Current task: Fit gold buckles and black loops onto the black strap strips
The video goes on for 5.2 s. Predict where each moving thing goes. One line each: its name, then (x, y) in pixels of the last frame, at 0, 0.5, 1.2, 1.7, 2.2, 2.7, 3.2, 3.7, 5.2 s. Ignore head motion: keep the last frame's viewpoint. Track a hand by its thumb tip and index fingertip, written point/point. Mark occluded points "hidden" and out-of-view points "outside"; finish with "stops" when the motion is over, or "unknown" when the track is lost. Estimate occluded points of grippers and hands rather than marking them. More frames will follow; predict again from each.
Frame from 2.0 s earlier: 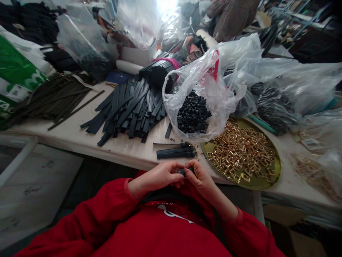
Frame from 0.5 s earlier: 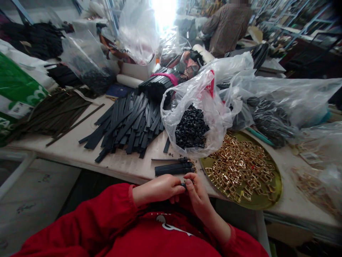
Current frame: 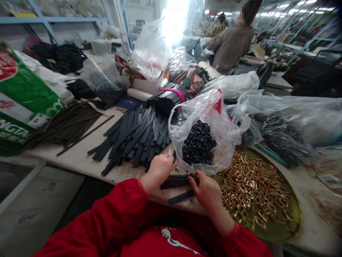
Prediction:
black strap with gold buckle: (182, 197) (177, 205) stops
black strap strip: (174, 156) (162, 160) (168, 204) (187, 175) (190, 200) (202, 192) (202, 184) (188, 181) (195, 196)
gold buckle: hidden hidden hidden hidden hidden hidden (226, 182) (197, 194) (190, 202)
left hand: (179, 167)/(173, 166) (161, 168)/(159, 165) (184, 186)/(189, 180) (189, 178)/(191, 184) (191, 207)/(194, 199) (198, 196)/(196, 203) (206, 190)/(203, 193) (197, 192)/(192, 193) (194, 206)/(189, 211)
right hand: (191, 177)/(195, 175) (201, 178)/(202, 175) (195, 158)/(196, 159) (199, 171)/(194, 164) (196, 202)/(196, 189) (234, 183)/(233, 184) (227, 180)/(228, 184) (199, 201)/(198, 203) (199, 201)/(195, 206)

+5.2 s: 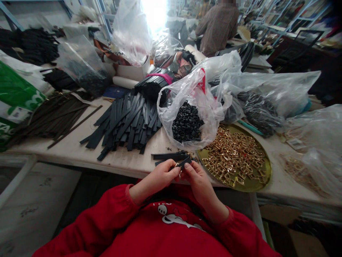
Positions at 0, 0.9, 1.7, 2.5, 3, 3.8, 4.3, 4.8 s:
black strap strip: (183, 163) (178, 155) (174, 148) (175, 165) (173, 164) (180, 178) (183, 196) (182, 189)
left hand: (181, 169)/(178, 174) (178, 158)/(179, 159) (176, 149)/(176, 153) (176, 170)/(181, 160) (178, 166)/(174, 163) (183, 181)/(180, 180) (182, 198)/(184, 189) (180, 192)/(176, 202)
right hand: (185, 165)/(183, 170) (191, 139)/(191, 142) (190, 133)/(194, 133) (183, 165)/(182, 165) (181, 166)/(180, 167) (183, 177)/(182, 177) (186, 194)/(185, 195) (184, 188)/(183, 187)

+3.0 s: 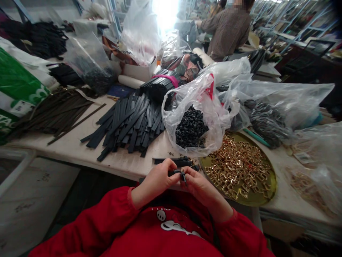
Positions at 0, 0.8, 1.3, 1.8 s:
black strap strip: (175, 172) (182, 188) (185, 208) (183, 200)
left hand: (181, 175)/(176, 171) (185, 192)/(182, 190) (184, 210)/(186, 200) (182, 203)/(177, 214)
right hand: (184, 176)/(183, 177) (185, 187)/(184, 187) (188, 206)/(186, 206) (186, 199)/(184, 198)

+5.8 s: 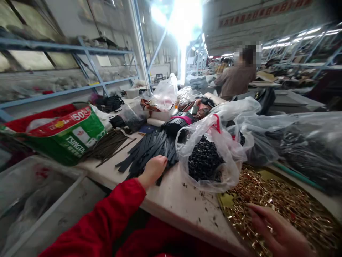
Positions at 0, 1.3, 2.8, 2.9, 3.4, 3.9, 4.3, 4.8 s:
black strap strip: (160, 178) (173, 196) (198, 194) (201, 194) (199, 194) (199, 191) (194, 192) (194, 206)
gold buckle: hidden hidden hidden hidden hidden (216, 193) (200, 200) (197, 203)
left hand: (167, 162)/(167, 164) (181, 187)/(185, 185) (194, 197)/(194, 203) (195, 196)/(196, 198) (194, 195)/(195, 201) (202, 198)/(201, 199) (194, 199)/(194, 203) (196, 208)/(198, 215)
right hand: (240, 213)/(235, 203) (199, 165)/(200, 166) (196, 192)/(198, 191) (194, 195)/(196, 195) (243, 199)/(240, 199) (218, 193)/(218, 189) (201, 200)/(201, 194) (200, 200)/(198, 194)

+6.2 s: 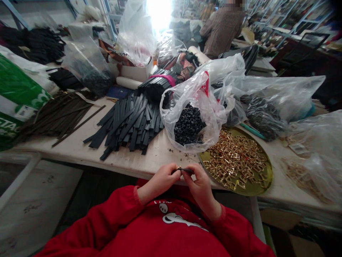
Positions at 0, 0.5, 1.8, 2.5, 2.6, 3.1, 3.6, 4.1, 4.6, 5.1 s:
black strap strip: (185, 171) (179, 160) (183, 164) (177, 168) (179, 167) (180, 179) (179, 168) (163, 161) (157, 159) (157, 159)
gold buckle: (180, 168) hidden (179, 166) (184, 163) (186, 162) (184, 161) (182, 161) stops
left hand: (182, 173)/(178, 178) (178, 160)/(179, 160) (178, 170)/(181, 162) (179, 168)/(178, 167) (178, 168)/(179, 167) (180, 180)/(182, 178) (178, 172)/(174, 177) (154, 124)/(151, 122) (160, 170)/(162, 170) (171, 177)/(176, 172)
right hand: (183, 172)/(184, 172) (185, 140)/(184, 143) (186, 168)/(185, 170) (183, 164)/(187, 168) (184, 162)/(189, 164) (182, 177)/(181, 177) (182, 167)/(179, 165) (182, 157)/(184, 153) (197, 149)/(191, 148) (206, 139)/(196, 145)

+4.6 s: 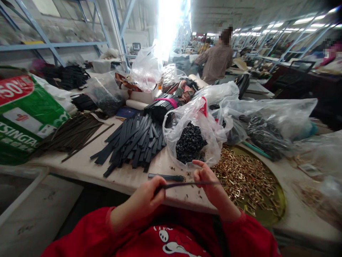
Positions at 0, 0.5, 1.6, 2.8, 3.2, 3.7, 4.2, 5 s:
black strap strip: (187, 184) (184, 183) (168, 182) (184, 182) (190, 176) (187, 176) (188, 173) (180, 171)
gold buckle: hidden hidden hidden hidden hidden hidden (198, 182) (188, 179)
left hand: (162, 189)/(164, 189) (173, 198)/(178, 192) (173, 173)/(174, 174) (184, 185)/(183, 190) (188, 179)/(189, 177) (187, 180)/(185, 186) (191, 180)/(189, 184) (186, 179)/(183, 182)
right hand: (199, 168)/(193, 167) (207, 158)/(198, 164) (184, 154)/(184, 154) (189, 182)/(187, 178) (192, 177)/(193, 165) (224, 160)/(225, 163) (203, 179)/(201, 184) (189, 179)/(188, 184)

